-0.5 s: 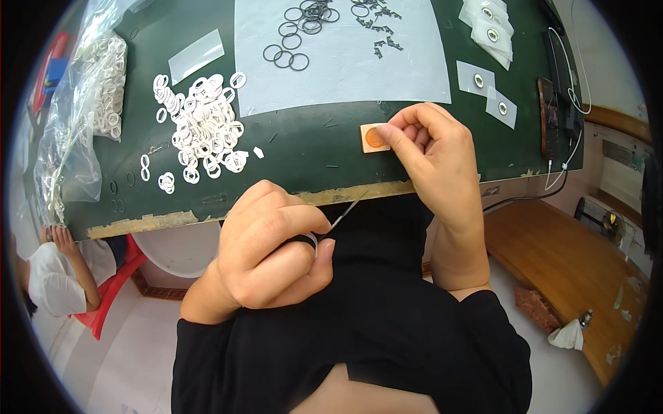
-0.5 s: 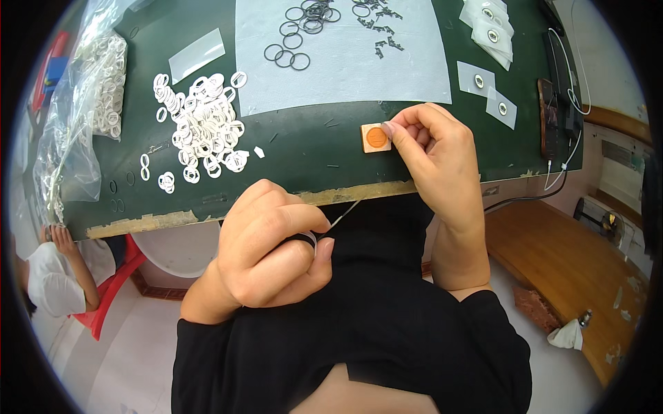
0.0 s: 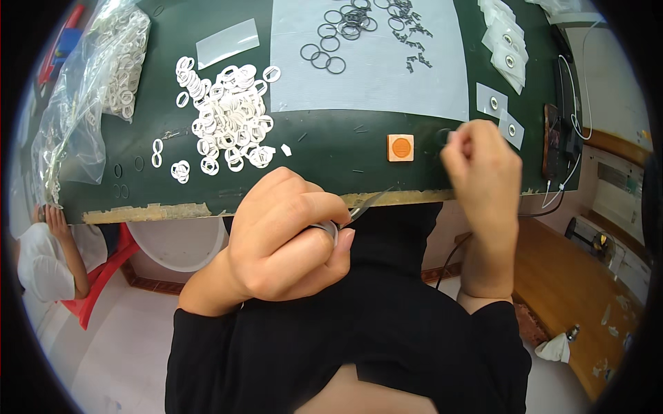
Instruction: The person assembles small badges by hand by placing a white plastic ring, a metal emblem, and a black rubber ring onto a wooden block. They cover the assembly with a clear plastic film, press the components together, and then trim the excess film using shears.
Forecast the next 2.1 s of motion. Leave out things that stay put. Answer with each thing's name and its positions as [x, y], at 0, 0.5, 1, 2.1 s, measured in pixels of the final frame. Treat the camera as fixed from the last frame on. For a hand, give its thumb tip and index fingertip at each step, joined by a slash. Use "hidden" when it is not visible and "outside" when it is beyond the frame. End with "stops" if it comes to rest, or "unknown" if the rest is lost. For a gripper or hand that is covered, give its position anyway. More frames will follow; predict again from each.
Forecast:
metal shears: [350, 216] [331, 212] [318, 205] [358, 199]
thin dark ring: [444, 138] [428, 155] stops
black rubber ring: [336, 65] [344, 64] [402, 73] [402, 73]
left hand: [337, 224]/[312, 249] [320, 223]/[289, 245] [308, 213]/[279, 237] [340, 207]/[315, 229]
right hand: [453, 137]/[462, 143] [354, 60]/[366, 52] [406, 97]/[416, 100] [472, 108]/[477, 103]

